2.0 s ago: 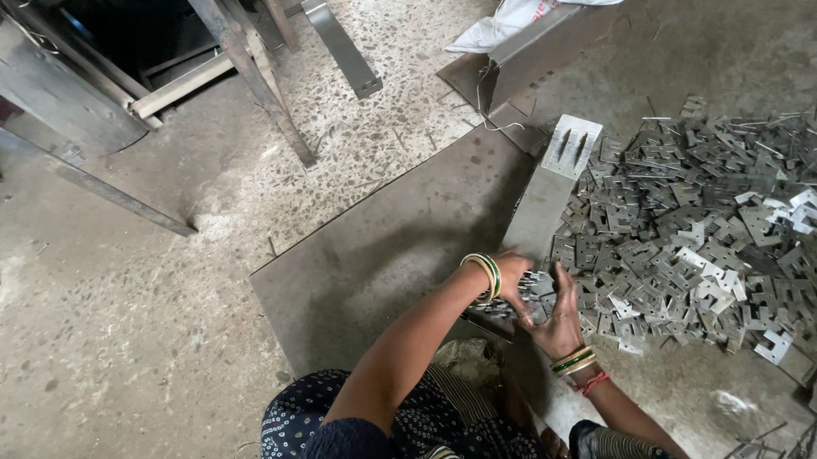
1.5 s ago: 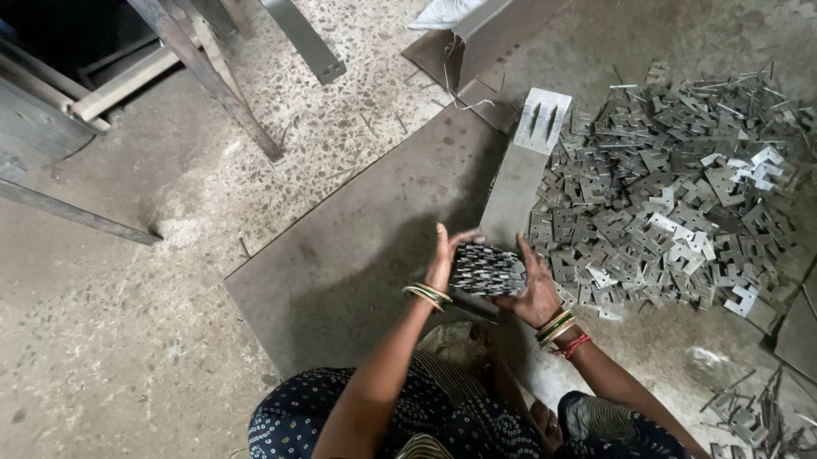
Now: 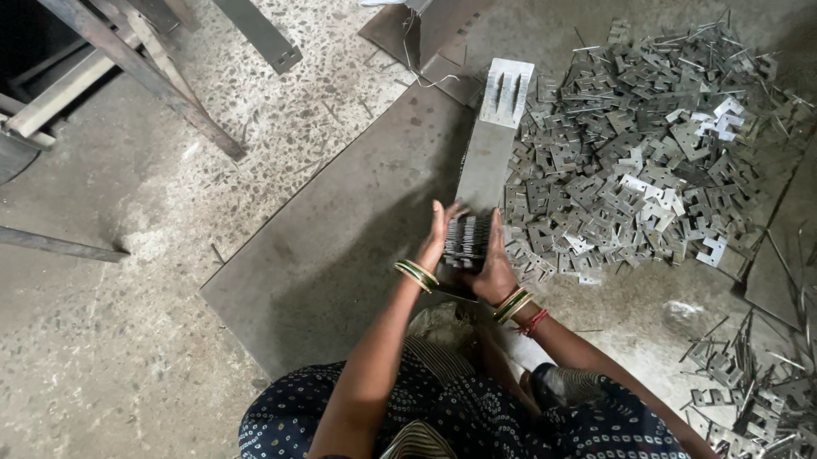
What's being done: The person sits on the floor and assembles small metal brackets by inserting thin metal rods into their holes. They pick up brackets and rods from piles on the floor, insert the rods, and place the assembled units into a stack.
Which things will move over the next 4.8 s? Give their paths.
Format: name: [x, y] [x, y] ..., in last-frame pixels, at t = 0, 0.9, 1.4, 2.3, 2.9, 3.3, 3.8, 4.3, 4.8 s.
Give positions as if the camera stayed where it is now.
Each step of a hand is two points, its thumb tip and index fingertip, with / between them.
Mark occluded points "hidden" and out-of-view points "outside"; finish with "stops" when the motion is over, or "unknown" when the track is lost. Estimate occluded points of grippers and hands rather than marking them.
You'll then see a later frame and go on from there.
aligned stack of E-shaped metal plates: [467, 241] [465, 241] [476, 242] [494, 115] [501, 97] [495, 112] stops
long twisted metal strip: hidden hidden hidden hidden hidden hidden [783, 440] outside [775, 437]
left hand: [431, 203]/[462, 203] [432, 202]/[457, 195] [465, 272]/[473, 213] [476, 160]/[488, 105] [497, 143]/[511, 124] [585, 270]/[586, 225] [567, 341]/[577, 310] [586, 385]/[599, 357] [656, 432]/[666, 399]
right hand: [460, 272]/[506, 208] [468, 270]/[496, 209] [468, 278]/[499, 206] [472, 340]/[447, 307] [462, 302]/[445, 281] [512, 319]/[501, 300] outside outside outside

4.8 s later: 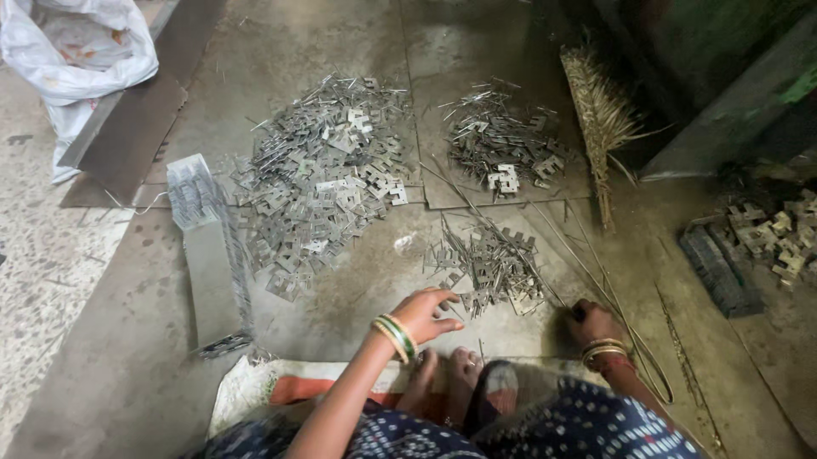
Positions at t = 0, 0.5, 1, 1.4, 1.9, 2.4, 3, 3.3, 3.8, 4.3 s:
long twisted metal strip: [536, 274] [643, 211] [636, 193] stops
long hooked metal rod: [594, 280] [594, 280] [594, 280] [594, 280] [594, 280] [594, 280] [594, 280] [585, 281] [614, 272] [582, 184]
handful of E-shaped metal plates: [503, 179] [503, 179] [503, 183] [505, 188] [493, 171] [477, 171] [463, 188] [465, 193] [467, 211] [472, 218]
shiny E-shaped metal plate: hidden hidden hidden hidden [509, 139] [509, 139] [509, 139] [509, 139] [509, 139] [503, 171]
left hand: [460, 327]/[457, 301] [494, 255]/[480, 249] [497, 208]/[479, 213] [498, 220]/[483, 224] [476, 220]/[468, 222] [463, 235]/[459, 230] [453, 241]/[440, 227] [461, 243]/[444, 227] [466, 254]/[460, 253] [468, 257]/[458, 252]
right hand: [561, 311]/[570, 306] [649, 289]/[658, 286] [632, 248]/[643, 240] [567, 184]/[569, 163] [560, 192]/[559, 174] [582, 181]/[586, 174] [553, 214]/[553, 201] [568, 266]/[571, 262] [623, 253]/[627, 247] [506, 243]/[510, 233]

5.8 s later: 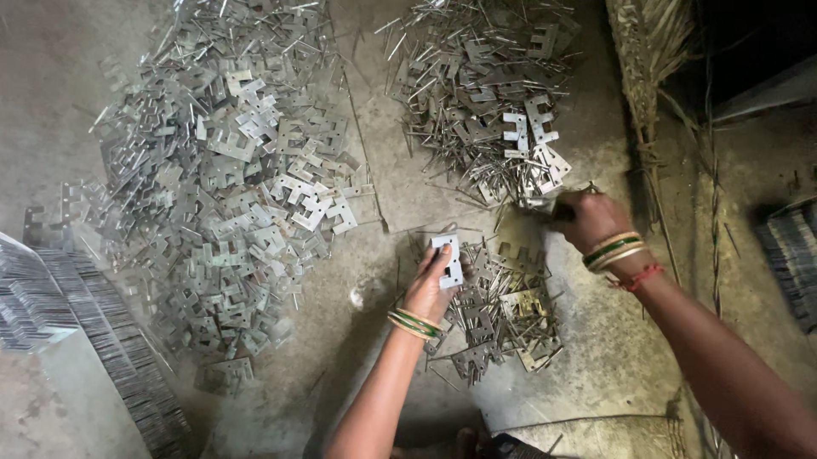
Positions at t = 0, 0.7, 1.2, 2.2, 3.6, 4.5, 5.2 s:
handful of E-shaped metal plates: [447, 260] [468, 271] [473, 272] [469, 267] [422, 276] [437, 275] [452, 281]
left hand: [448, 250]/[454, 247] [474, 268]/[468, 244] [478, 275]/[472, 246] [481, 272]/[469, 248] [435, 278]/[422, 253] [448, 275]/[434, 248] [464, 285]/[447, 252]
right hand: [552, 221]/[558, 213] [550, 181]/[558, 166] [554, 215]/[553, 195] [529, 247]/[529, 236] [547, 218]/[535, 211] [540, 231]/[539, 219] [520, 228]/[504, 204]

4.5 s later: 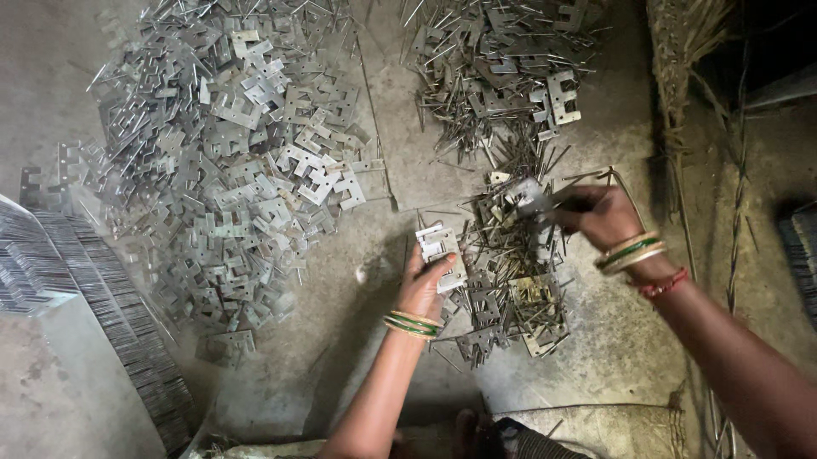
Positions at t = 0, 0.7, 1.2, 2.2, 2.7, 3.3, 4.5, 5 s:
handful of E-shaped metal plates: [442, 256] [457, 263] [457, 262] [453, 261] [459, 260] [482, 278] [488, 269] [491, 265]
left hand: [454, 257]/[440, 229] [469, 268]/[453, 234] [471, 271]/[453, 234] [421, 238]/[430, 233] [452, 262]/[450, 232] [484, 288]/[470, 245] [512, 275]/[497, 244] [497, 273]/[484, 241]
right hand: [550, 216]/[550, 204] [529, 213]/[514, 187] [558, 218]/[555, 206] [528, 201]/[500, 195] [531, 207]/[508, 199] [561, 222]/[551, 213] [553, 266]/[550, 220] [591, 263]/[590, 248]

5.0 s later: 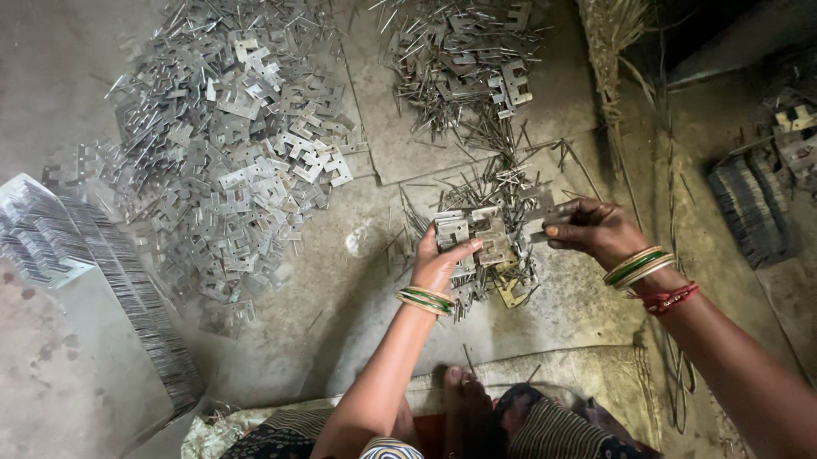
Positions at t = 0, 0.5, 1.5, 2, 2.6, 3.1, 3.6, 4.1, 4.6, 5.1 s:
handful of E-shaped metal plates: [470, 240] [461, 237] [451, 253] [426, 256] [420, 253] [435, 241] [434, 243] [435, 244] [433, 244] [422, 249]
E-shaped metal plate: [516, 83] [516, 83] [516, 83] [516, 83] [536, 131] [459, 207] hidden hidden hidden hidden
bright E-shaped metal plate: [499, 97] [499, 97] [499, 97] [499, 97] [499, 97] [499, 97] [502, 105] [492, 128] [457, 193] hidden
left hand: [475, 245]/[463, 219] [466, 245]/[454, 223] [471, 248]/[460, 235] [440, 249]/[415, 246] [428, 241]/[424, 237] [446, 240]/[438, 229] [435, 244]/[433, 225] [440, 248]/[436, 230] [441, 239]/[431, 225] [428, 242]/[423, 235]
right hand: [559, 230]/[557, 219] [553, 231]/[547, 218] [537, 231]/[532, 220] [521, 121]/[529, 111] [562, 144]/[571, 148] [496, 211]/[494, 203] [501, 124]/[516, 120] [513, 147]/[499, 137] [485, 219]/[475, 204] [493, 114]/[472, 98]

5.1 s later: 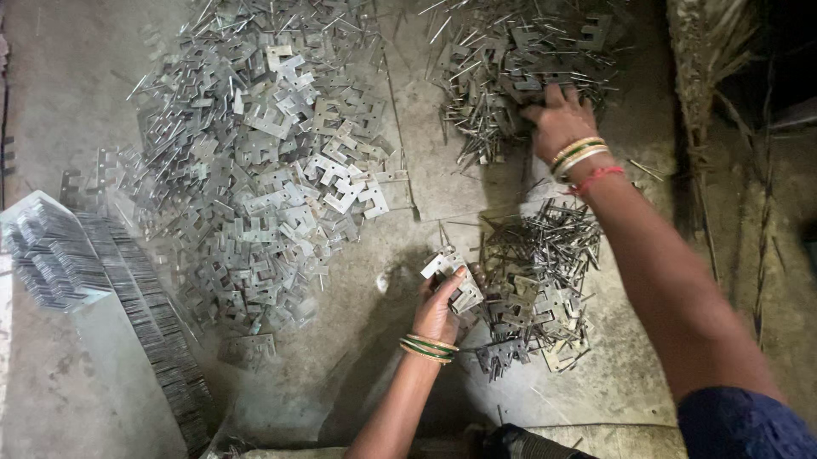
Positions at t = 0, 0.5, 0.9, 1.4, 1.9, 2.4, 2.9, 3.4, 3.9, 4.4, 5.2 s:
handful of E-shaped metal plates: [453, 279] [460, 276] [470, 265] [474, 269] [474, 272] [469, 289] [485, 309] [477, 303] [455, 305] [461, 307] [468, 305]
E-shaped metal plate: hidden [545, 182] [527, 224] [520, 267] [570, 245] [532, 270] [521, 291] hidden hidden hidden hidden
left hand: [461, 273]/[455, 263] [474, 277]/[464, 263] [491, 263]/[478, 245] [502, 273]/[494, 254] [493, 292]/[479, 271] [496, 302]/[481, 278] [483, 296]/[488, 287] [470, 278]/[481, 273] [444, 284]/[458, 280] [450, 282]/[465, 282] [447, 275]/[475, 281]
right hand: [543, 134]/[521, 112] [569, 196]/[568, 189] [551, 231]/[550, 226] [558, 277]/[539, 269] [595, 249]/[603, 238] [550, 277]/[554, 263] [541, 291]/[541, 272] [553, 206]/[559, 194] [544, 131]/[528, 106] [567, 202]/[552, 189] [521, 240]/[508, 224]

